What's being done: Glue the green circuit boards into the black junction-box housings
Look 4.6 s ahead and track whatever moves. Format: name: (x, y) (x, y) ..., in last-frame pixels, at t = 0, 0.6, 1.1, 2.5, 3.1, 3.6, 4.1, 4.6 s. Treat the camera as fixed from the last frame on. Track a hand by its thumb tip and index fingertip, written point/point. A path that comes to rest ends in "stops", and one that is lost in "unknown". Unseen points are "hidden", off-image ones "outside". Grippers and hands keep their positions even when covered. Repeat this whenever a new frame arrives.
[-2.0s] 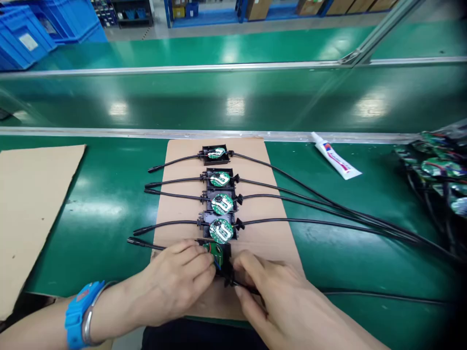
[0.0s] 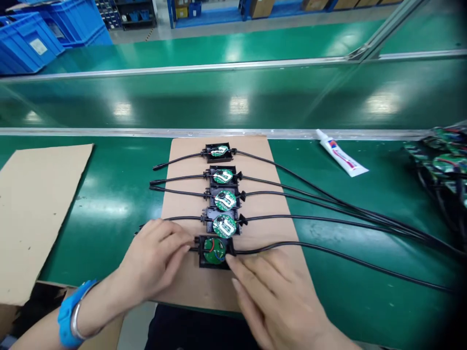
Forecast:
black junction box with green circuit board and cables: (215, 251) (217, 261) stops
left hand: (186, 250)/(199, 245) (193, 235)/(200, 233) (196, 225)/(200, 232) (204, 216)/(198, 229) (201, 220)/(194, 230) (196, 233)/(214, 227) (214, 237)/(225, 236) (213, 240)/(228, 237)
right hand: (237, 278)/(223, 255) (238, 257)/(225, 241) (280, 249)/(262, 252) (232, 241)/(221, 226) (233, 240)/(221, 227) (238, 238)/(229, 234) (249, 234)/(250, 245) (253, 226)/(252, 240)

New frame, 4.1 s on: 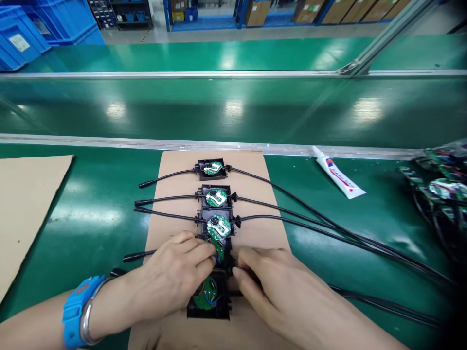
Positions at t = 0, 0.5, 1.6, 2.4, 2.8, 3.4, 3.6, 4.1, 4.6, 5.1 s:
left hand: (205, 270)/(217, 267) (204, 274)/(220, 270) (201, 279)/(228, 260) (205, 299)/(235, 263) (185, 219)/(188, 221) (194, 223)/(200, 226) (195, 220)/(201, 224) (187, 231)/(194, 234) (203, 236)/(211, 231) (210, 237)/(213, 239)
right hand: (244, 269)/(245, 282) (248, 257)/(247, 272) (244, 256)/(239, 271) (249, 254)/(244, 270) (256, 223)/(244, 219) (251, 247)/(244, 253) (238, 245)/(225, 234) (229, 241)/(220, 232) (237, 242)/(225, 235) (239, 225)/(246, 239)

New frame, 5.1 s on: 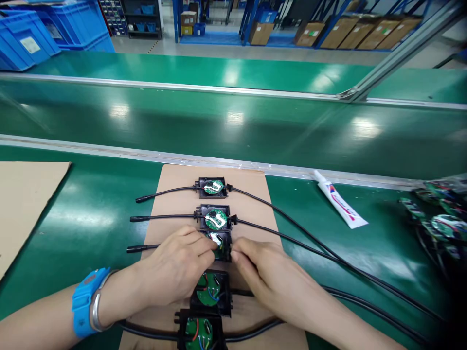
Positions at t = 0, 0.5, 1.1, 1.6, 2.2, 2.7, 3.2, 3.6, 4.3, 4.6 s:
black junction box with green circuit board and cables: (217, 245) (219, 245) (217, 247) (220, 243) (217, 255) stops
left hand: (207, 263)/(209, 265) (203, 267)/(228, 248) (204, 268)/(226, 251) (205, 270)/(220, 256) (189, 220)/(194, 222) (195, 215)/(194, 218) (195, 213)/(196, 219) (193, 213)/(189, 221) (190, 233)/(208, 215) (210, 231)/(216, 232)
right hand: (238, 252)/(244, 269) (240, 247)/(246, 267) (243, 250)/(242, 255) (245, 249)/(235, 256) (263, 238)/(249, 238) (237, 231)/(233, 231) (226, 230)/(225, 235) (225, 233)/(223, 236) (226, 234)/(222, 229) (238, 235)/(239, 236)

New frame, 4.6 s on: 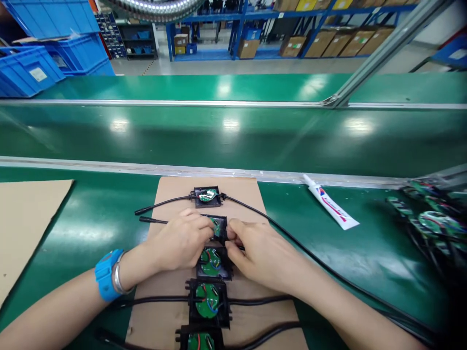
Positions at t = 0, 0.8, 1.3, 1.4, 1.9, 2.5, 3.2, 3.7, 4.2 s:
left hand: (206, 239)/(212, 240) (204, 244)/(218, 238) (202, 243)/(224, 233) (203, 243)/(224, 234) (207, 245)/(226, 227) (185, 199)/(187, 200) (193, 193)/(190, 198) (194, 190)/(191, 197) (190, 196)/(186, 203)
right hand: (233, 241)/(234, 243) (236, 232)/(233, 242) (236, 228)/(232, 232) (236, 227)/(231, 232) (234, 227)/(229, 233) (239, 201)/(231, 197) (227, 194)/(228, 199) (222, 193)/(211, 196) unknown

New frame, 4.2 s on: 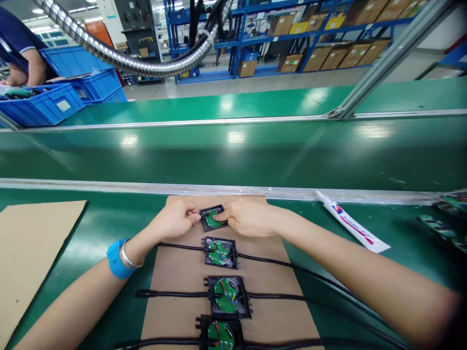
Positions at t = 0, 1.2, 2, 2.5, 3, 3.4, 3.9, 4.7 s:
black junction box with green circuit board and cables: (220, 334) (220, 334) (220, 334) (220, 334) (220, 334) (220, 334) (220, 334) (213, 258)
black junction box with green circuit board and cables: (228, 296) (228, 296) (228, 296) (228, 296) (228, 296) (228, 296) (228, 296) (220, 229)
black junction box with green circuit board and cables: (213, 218) (213, 229) (215, 228) (216, 228) (216, 231) (209, 230) (200, 230) hidden
left hand: (198, 217)/(193, 225) (195, 235)/(206, 225) (206, 242)/(212, 240) (205, 241)/(218, 236) (204, 240)/(221, 233) (189, 220)/(198, 216) (191, 225)/(192, 229) (180, 271)/(178, 252)

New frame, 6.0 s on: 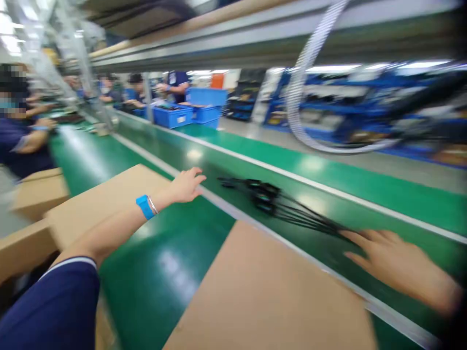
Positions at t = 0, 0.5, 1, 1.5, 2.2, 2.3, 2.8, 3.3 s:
bunch of empty black housings: hidden hidden hidden (41, 302) (43, 285) (145, 294) (251, 277) (245, 268)
bunch of empty black housings: hidden hidden hidden hidden (119, 270) (220, 317) outside (273, 344)
left hand: (199, 192)/(204, 178) (9, 313)/(12, 305) (45, 311)/(51, 297) (45, 301)/(53, 289) (39, 288)/(69, 247) (136, 299)/(160, 256) (257, 267)/(256, 256) (243, 252)/(241, 243)

